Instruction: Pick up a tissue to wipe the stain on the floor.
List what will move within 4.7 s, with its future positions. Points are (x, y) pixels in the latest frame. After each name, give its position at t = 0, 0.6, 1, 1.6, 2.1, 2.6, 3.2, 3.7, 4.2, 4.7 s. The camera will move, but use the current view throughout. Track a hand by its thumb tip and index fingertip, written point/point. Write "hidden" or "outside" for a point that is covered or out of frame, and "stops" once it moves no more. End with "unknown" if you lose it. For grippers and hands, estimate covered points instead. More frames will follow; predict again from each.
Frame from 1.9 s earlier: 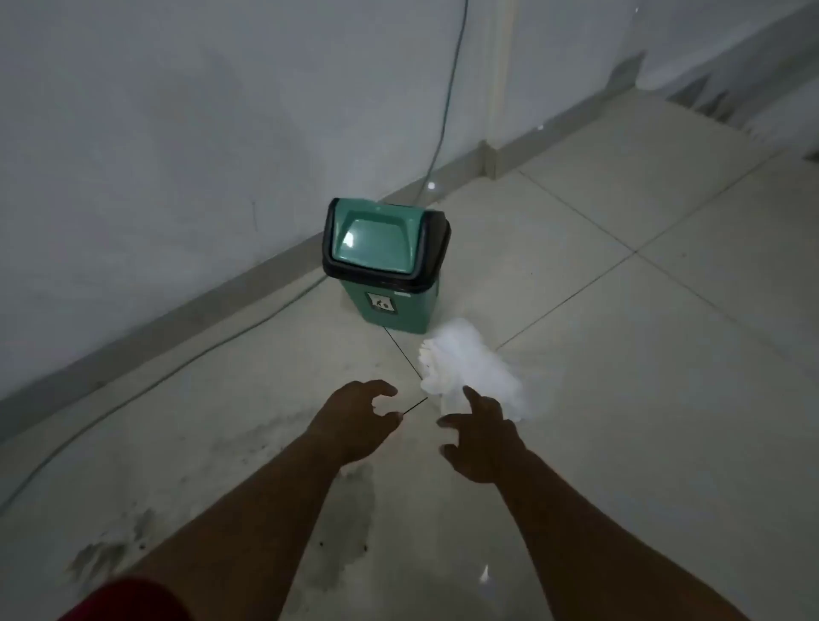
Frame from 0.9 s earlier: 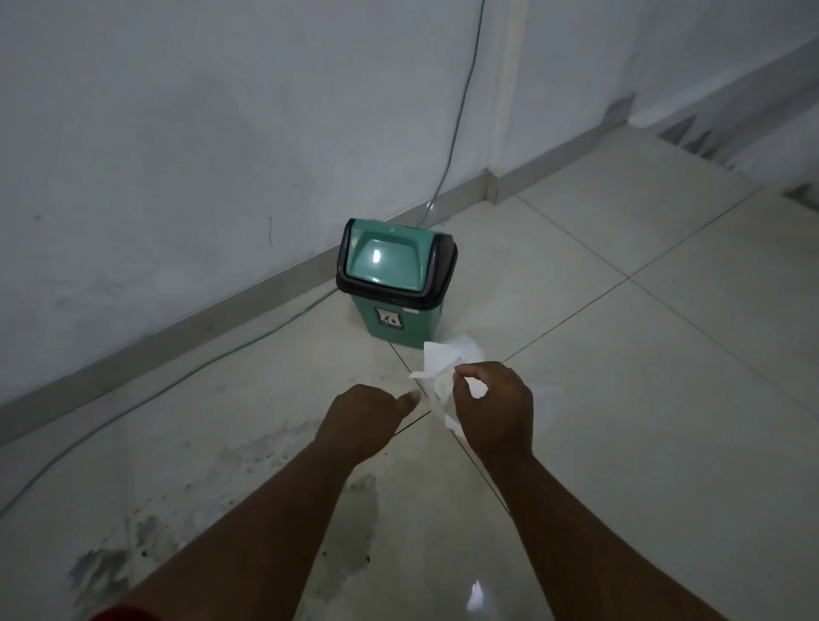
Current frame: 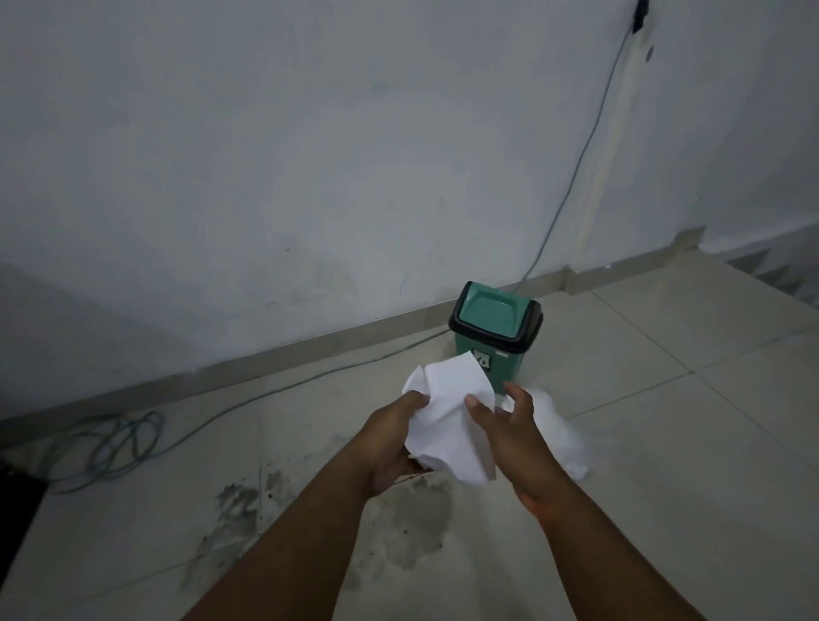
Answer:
white tissue: (450, 417) (381, 461) (396, 479) (401, 446) (400, 444) (401, 443) (405, 447) (404, 442) (409, 433) (401, 440)
left hand: (427, 399)/(433, 404) (349, 476)/(324, 445) (360, 494)/(369, 481) (389, 462)/(376, 436) (396, 458)/(391, 425) (397, 481)/(395, 452) (396, 489)/(399, 469) (400, 463)/(399, 434) (411, 449)/(402, 416) (480, 430)/(478, 403)
right hand: (470, 395)/(501, 382) (417, 442)/(438, 448) (423, 463)/(426, 448) (419, 447)/(427, 430) (401, 446)/(406, 416) (397, 483)/(407, 450) (402, 499)/(408, 466) (406, 470)/(412, 439) (411, 451)/(418, 427) (510, 428)/(529, 411)

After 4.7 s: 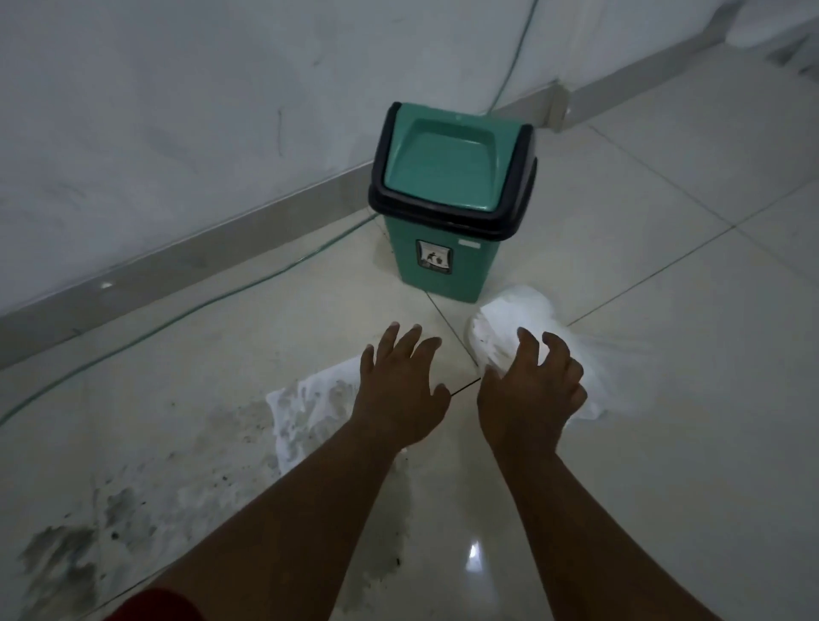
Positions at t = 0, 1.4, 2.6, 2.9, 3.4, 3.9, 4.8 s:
white tissue: hidden (500, 327) (355, 458) (368, 472) (376, 484) (370, 478) (369, 479)
left hand: (444, 383)/(436, 335) (478, 317)/(487, 350) (276, 493)/(242, 441) (295, 538)/(297, 511) (325, 563)/(305, 502) (339, 560)/(332, 497) (339, 578)/(335, 511)
right hand: (493, 372)/(524, 338) (515, 341)/(524, 335) (348, 461)/(345, 445) (365, 488)/(378, 447) (380, 506)/(381, 458) (350, 538)/(351, 474) (358, 573)/(360, 506)

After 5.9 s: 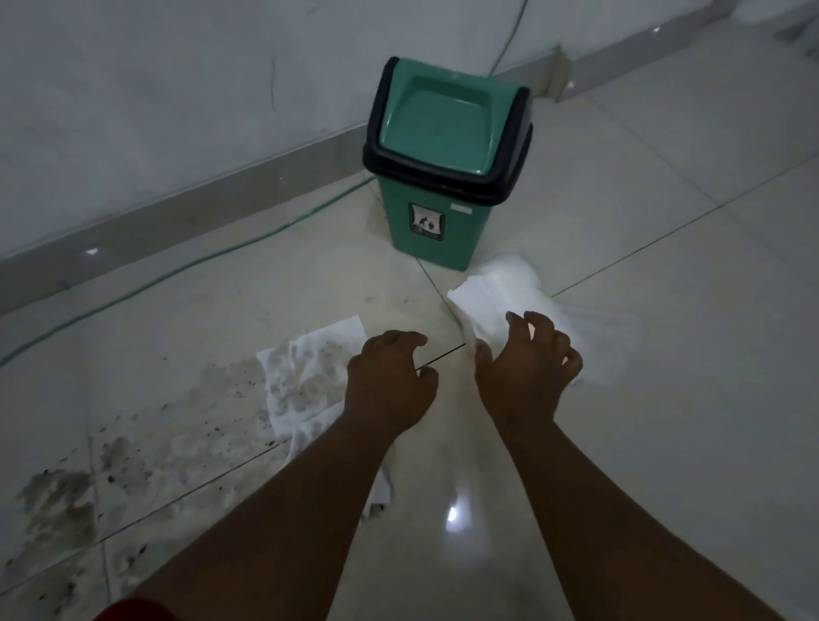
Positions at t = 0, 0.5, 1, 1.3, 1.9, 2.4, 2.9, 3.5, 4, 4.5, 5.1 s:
white tissue: hidden hidden hidden (484, 291) (333, 370) (158, 407) (154, 439) (214, 425) (219, 421) (213, 417) (214, 425)
left hand: (428, 368)/(425, 336) (419, 362)/(415, 338) (408, 356)/(407, 334) (455, 311)/(445, 318) (320, 342)/(337, 342) (129, 380)/(167, 364) (102, 446)/(45, 425) (182, 453)/(159, 418) (224, 456)/(208, 411) (232, 461)/(216, 415) (228, 485)/(227, 447)
right hand: (484, 345)/(511, 323) (484, 343)/(497, 327) (513, 332)/(509, 335) (492, 314)/(494, 312) (362, 340)/(381, 329) (212, 361)/(213, 358) (232, 377)/(209, 379) (253, 410)/(254, 394) (239, 446)/(241, 396) (233, 462)/(237, 412) (241, 494)/(249, 441)

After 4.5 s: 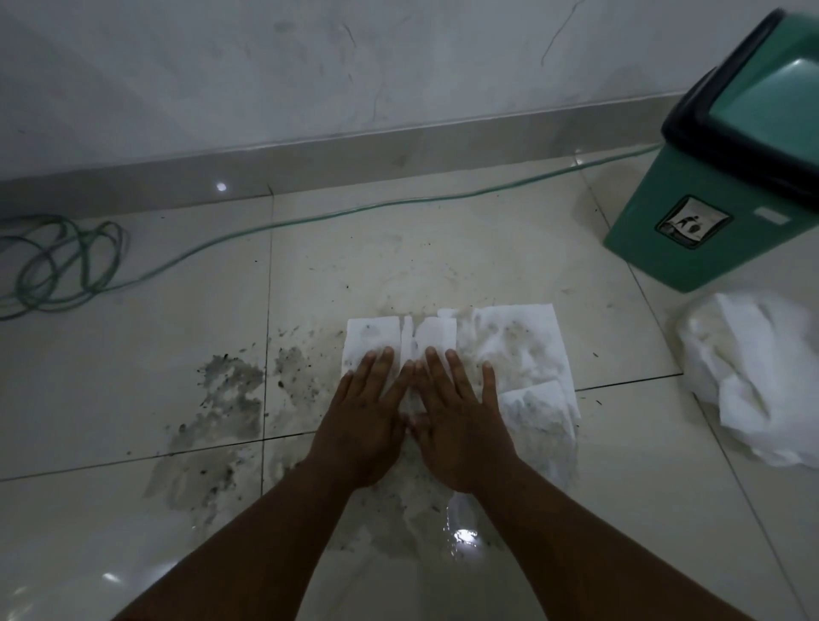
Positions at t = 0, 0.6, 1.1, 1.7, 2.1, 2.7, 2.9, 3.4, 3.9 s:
white tissue: (512, 346) (512, 346) (512, 346) (512, 346) (515, 341) (473, 333) (437, 326) hidden hidden
white tissue: (534, 429) (534, 429) (534, 429) (515, 427) (515, 408) hidden hidden hidden hidden
white tissue: (401, 361) (401, 370) (404, 365) (405, 372) (403, 367) (408, 369) (398, 376) (417, 363) (410, 376)
left hand: (407, 413)/(405, 360) (404, 435)/(402, 396) (406, 412)/(402, 379) (431, 383)/(429, 343) (441, 386)/(423, 337) (403, 345)/(403, 318) (389, 348)/(393, 314) (405, 357)/(421, 315) (391, 377)/(397, 344)
right hand: (413, 414)/(422, 364) (419, 451)/(427, 398) (421, 426)/(433, 378) (467, 426)/(539, 413) (483, 372)/(552, 357) (433, 339)/(475, 303) (399, 344)/(431, 304) (395, 361)/(434, 322) (398, 380)/(412, 335)

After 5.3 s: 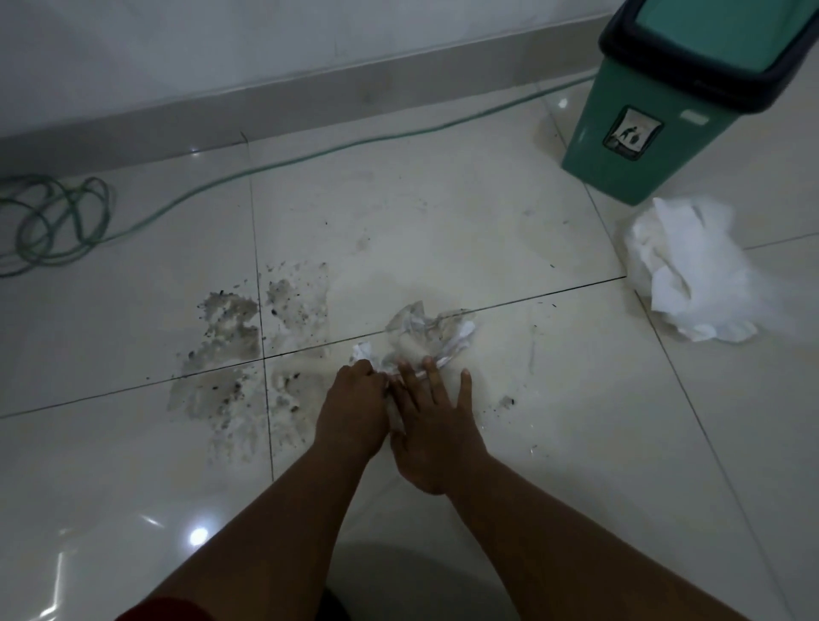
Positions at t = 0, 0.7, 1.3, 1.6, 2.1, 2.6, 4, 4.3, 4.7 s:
white tissue: (416, 348) (430, 353) (439, 348) (443, 358) (455, 364) (460, 374) (506, 362) (518, 328) (483, 315)
left hand: (377, 392)/(389, 383) (374, 390)/(387, 373) (402, 359)/(416, 319) (421, 371)/(428, 325) (449, 390)/(447, 345) (453, 377)/(455, 357) (471, 350)/(489, 338) (444, 319)/(456, 307) (394, 331)/(407, 312)
right hand: (393, 428)/(394, 373) (382, 451)/(390, 393) (410, 444)/(423, 392) (390, 467)/(432, 409) (445, 479)/(448, 408) (405, 438)/(456, 402) (484, 375)/(526, 361) (502, 340)/(537, 312) (468, 324)/(480, 286)

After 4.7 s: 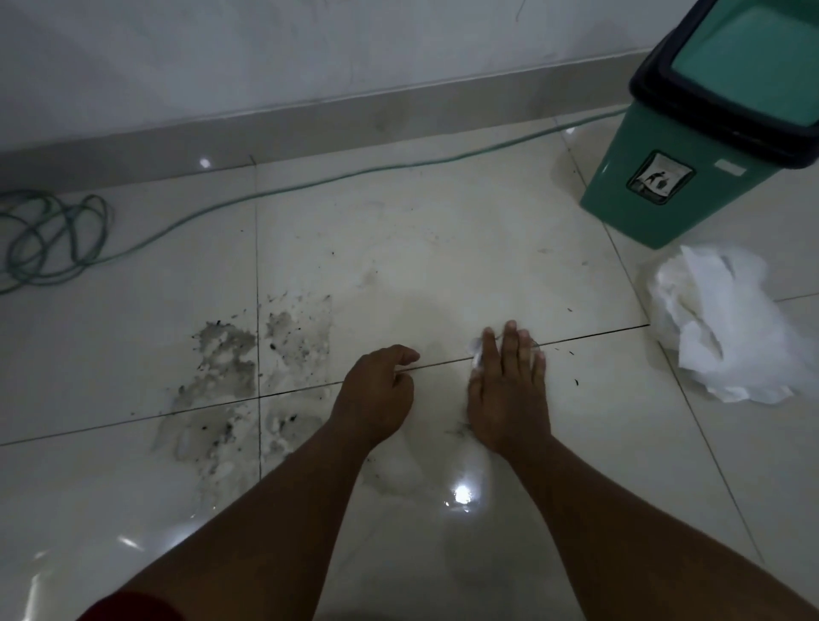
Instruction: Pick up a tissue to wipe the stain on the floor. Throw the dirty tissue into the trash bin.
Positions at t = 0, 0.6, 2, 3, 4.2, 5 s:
white tissue: (496, 361) (462, 421) (314, 430) (372, 400) (750, 97) hidden
green swing lid of trash bin: (761, 58) (761, 58) (761, 58) (761, 58) (789, 23) (768, 33)
left hand: (401, 376)/(416, 356) (403, 422)/(418, 399) (301, 449)/(309, 408) (371, 400)/(377, 402) (746, 114)/(763, 92) (712, 148)/(748, 73)
right hand: (480, 371)/(495, 330) (427, 483)/(447, 417) (335, 452)/(330, 449) (365, 406)/(376, 384) (763, 105)/(757, 96) (708, 126)/(737, 89)

